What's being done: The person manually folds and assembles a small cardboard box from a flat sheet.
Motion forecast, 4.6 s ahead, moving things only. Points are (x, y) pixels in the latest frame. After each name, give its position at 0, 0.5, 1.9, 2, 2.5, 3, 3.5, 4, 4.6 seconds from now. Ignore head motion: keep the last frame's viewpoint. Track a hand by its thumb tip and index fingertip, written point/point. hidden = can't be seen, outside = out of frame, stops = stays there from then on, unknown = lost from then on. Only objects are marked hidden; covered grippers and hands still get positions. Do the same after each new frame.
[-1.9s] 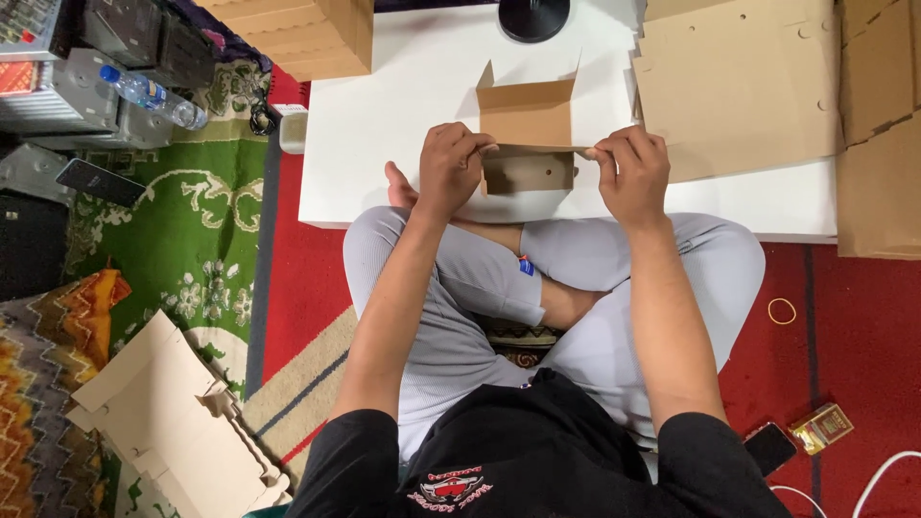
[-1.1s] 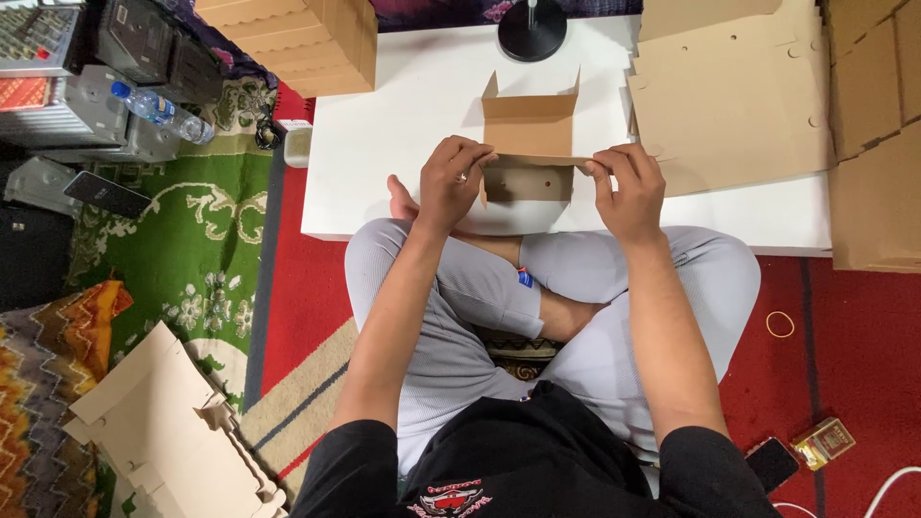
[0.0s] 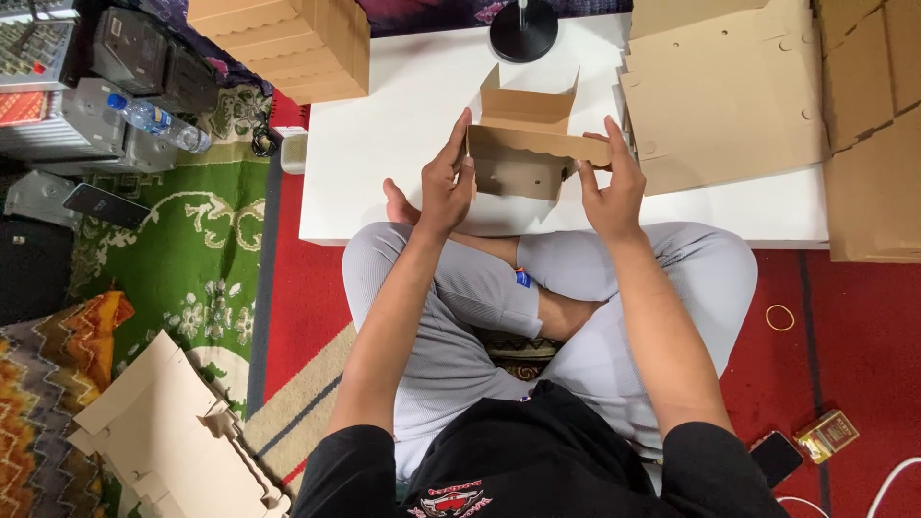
brown folding cardboard box: (525, 142) (533, 145) (529, 154) (529, 154) (511, 151) (507, 149) (517, 146) (514, 139) (472, 110)
left hand: (466, 159)/(466, 114) (485, 155)/(478, 123) (490, 161)/(473, 130) (488, 159)/(469, 142) (454, 137)/(448, 144) (446, 133)/(442, 144) (481, 147)/(442, 120) (472, 167)/(483, 141) (415, 139)/(421, 130)
right hand: (581, 159)/(610, 114) (594, 153)/(638, 108) (605, 147)/(604, 141) (604, 146)/(606, 144) (569, 160)/(571, 157) (549, 173)/(569, 157) (578, 147)/(571, 149) (599, 153)/(596, 142) (539, 188)/(561, 139)

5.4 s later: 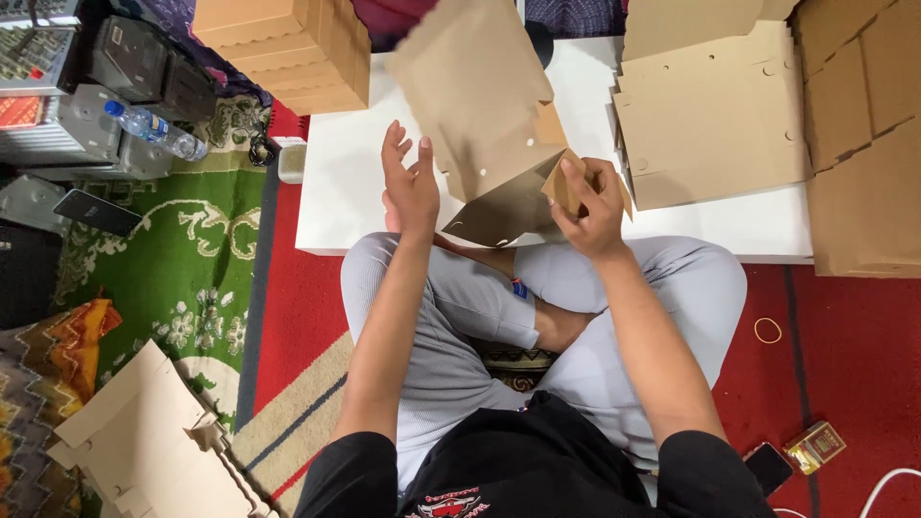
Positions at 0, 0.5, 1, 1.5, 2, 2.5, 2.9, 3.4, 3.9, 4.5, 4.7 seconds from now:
brown folding cardboard box: (494, 144) (553, 202) (550, 197) (557, 188) (550, 190) (543, 197) (516, 171) (503, 174) (484, 184) (489, 191) (489, 191)
left hand: (426, 141)/(397, 124) (493, 180)/(498, 184) (486, 185)/(487, 189) (492, 192)/(484, 174) (495, 202)/(492, 199) (483, 173)/(476, 180) (501, 185)/(492, 188) (516, 197)/(503, 187) (507, 190)/(485, 180) (512, 211)/(514, 207) (520, 203)/(522, 205)
right hand: (551, 195)/(559, 159) (514, 255)/(487, 251) (522, 243)/(503, 238) (539, 225)/(529, 217) (521, 235)/(511, 236) (552, 204)/(535, 201) (551, 199)/(545, 187) (544, 198)/(548, 186) (533, 184)/(539, 185) (533, 183)/(533, 188) (535, 185)/(534, 191)

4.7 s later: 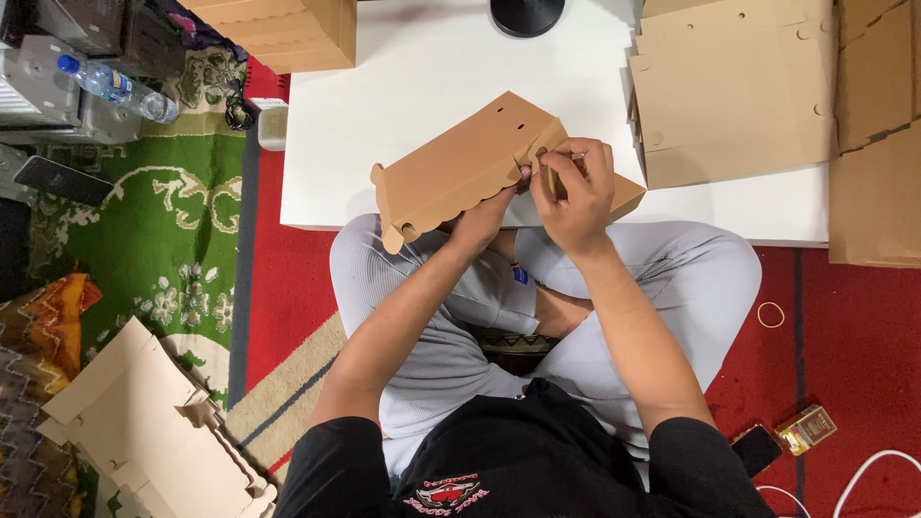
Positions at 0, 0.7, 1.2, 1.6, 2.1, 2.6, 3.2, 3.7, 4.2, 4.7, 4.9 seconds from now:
brown folding cardboard box: (486, 163) (482, 163) (482, 164) (482, 165) (478, 159) (489, 143) (491, 142) (433, 120) (534, 139) (546, 147) (540, 160)
left hand: (520, 176)/(522, 177) (522, 184)/(516, 173) (522, 190)/(518, 167) (529, 171)/(506, 152) (506, 153)/(486, 152) (491, 140)/(501, 154) (503, 126)/(460, 138) (480, 187)/(477, 171) (526, 215)/(513, 214) (498, 198)/(497, 195) (486, 205)/(505, 184)
right hand: (538, 158)/(537, 166) (531, 165)/(533, 168) (529, 165)/(529, 169) (523, 170)/(523, 168) (523, 186)/(510, 167) (513, 195)/(501, 181) (505, 202)/(488, 194) (558, 178)/(546, 169) (651, 129)/(641, 111) (650, 121)/(620, 113) (644, 122)/(610, 127)

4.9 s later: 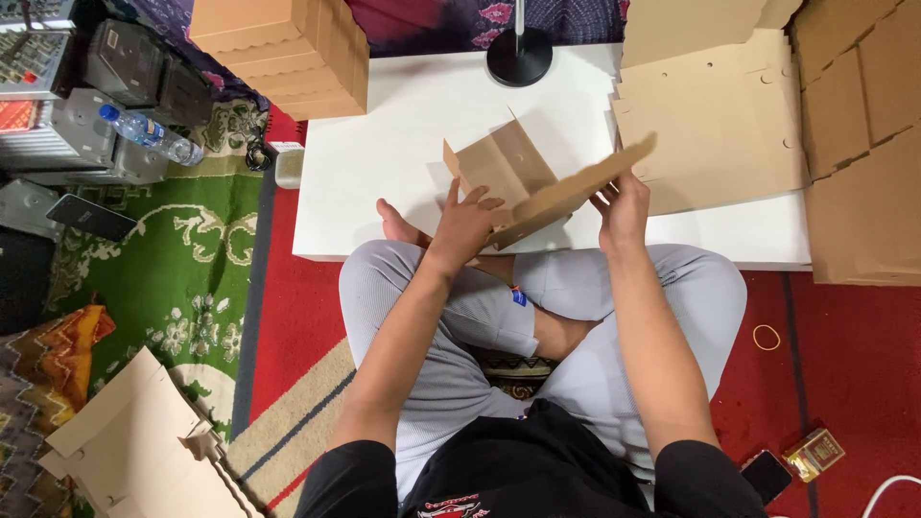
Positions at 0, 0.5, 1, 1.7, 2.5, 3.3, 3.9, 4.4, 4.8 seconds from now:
brown folding cardboard box: (535, 191) (514, 233) (518, 234) (514, 236) (512, 237) (511, 242) (510, 243) (519, 237) (523, 241)
left hand: (486, 233)/(504, 214) (511, 212)/(511, 199) (558, 216)/(538, 221) (554, 220)/(545, 228) (560, 226)/(549, 235) (553, 219)/(551, 228) (545, 211)/(541, 222) (549, 203)/(550, 211) (549, 195)/(553, 208)
right hand: (627, 155)/(597, 161) (586, 178)/(584, 178) (548, 186)/(561, 185) (557, 183)/(558, 188) (562, 162)/(561, 172) (559, 168)/(559, 172) (562, 183)/(561, 182) (567, 201)/(566, 206) (566, 198)/(563, 203)

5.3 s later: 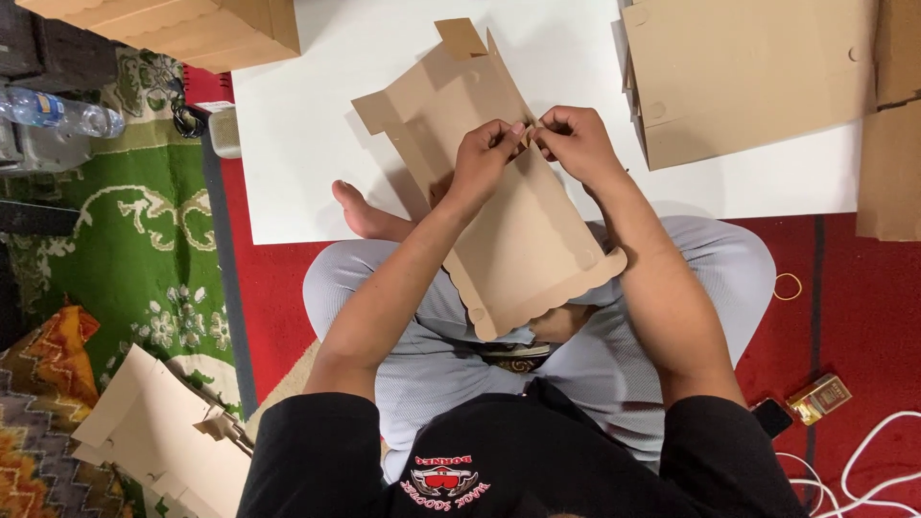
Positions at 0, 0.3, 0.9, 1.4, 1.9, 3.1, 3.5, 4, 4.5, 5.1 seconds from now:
brown folding cardboard box: (492, 183) (490, 177) (485, 183) (487, 192) (486, 198) (487, 200) (487, 203) (488, 210) (493, 221) (501, 227)
left hand: (519, 127)/(522, 149) (509, 123)/(523, 140) (519, 150)/(519, 140) (520, 153)/(519, 143) (522, 157)/(516, 155) (519, 161)/(520, 160) (526, 163)/(519, 161) (509, 171)/(511, 163) (517, 194)/(515, 180) (546, 216)/(536, 200)
right hand: (537, 134)/(536, 138) (532, 127)/(534, 134) (539, 138)/(533, 139) (534, 139)/(532, 147) (531, 146)/(532, 155) (528, 151)/(525, 154) (524, 142)/(529, 154) (520, 144)/(531, 151) (534, 159)/(548, 143) (559, 147)/(551, 87)

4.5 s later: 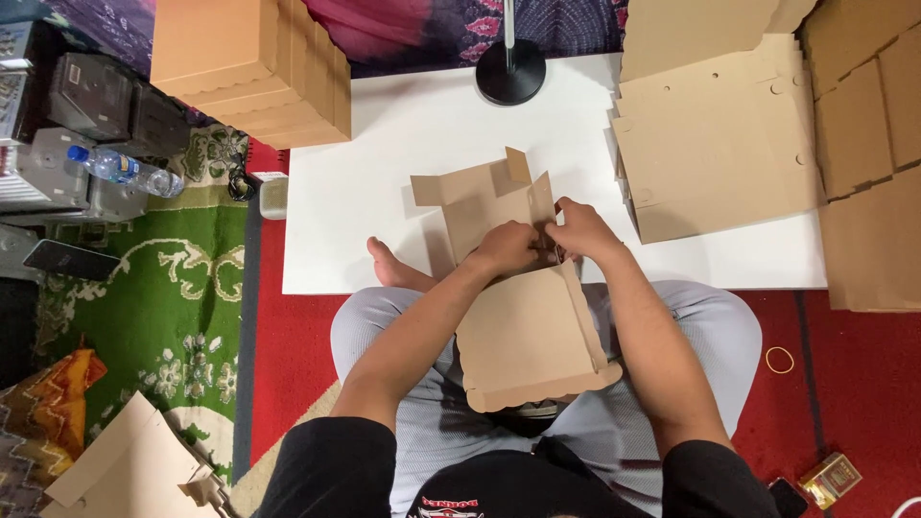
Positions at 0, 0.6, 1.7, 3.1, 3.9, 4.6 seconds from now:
left hand: (534, 257)/(533, 246) (559, 277)/(551, 264) (469, 191)/(464, 168) (500, 173)/(475, 157) (494, 156)/(492, 163) (484, 187)/(491, 184)
right hand: (550, 228)/(562, 217) (572, 219)/(566, 171) (562, 207)/(568, 171) (563, 196)/(578, 166) (572, 193)/(582, 167) (574, 196)/(582, 175)

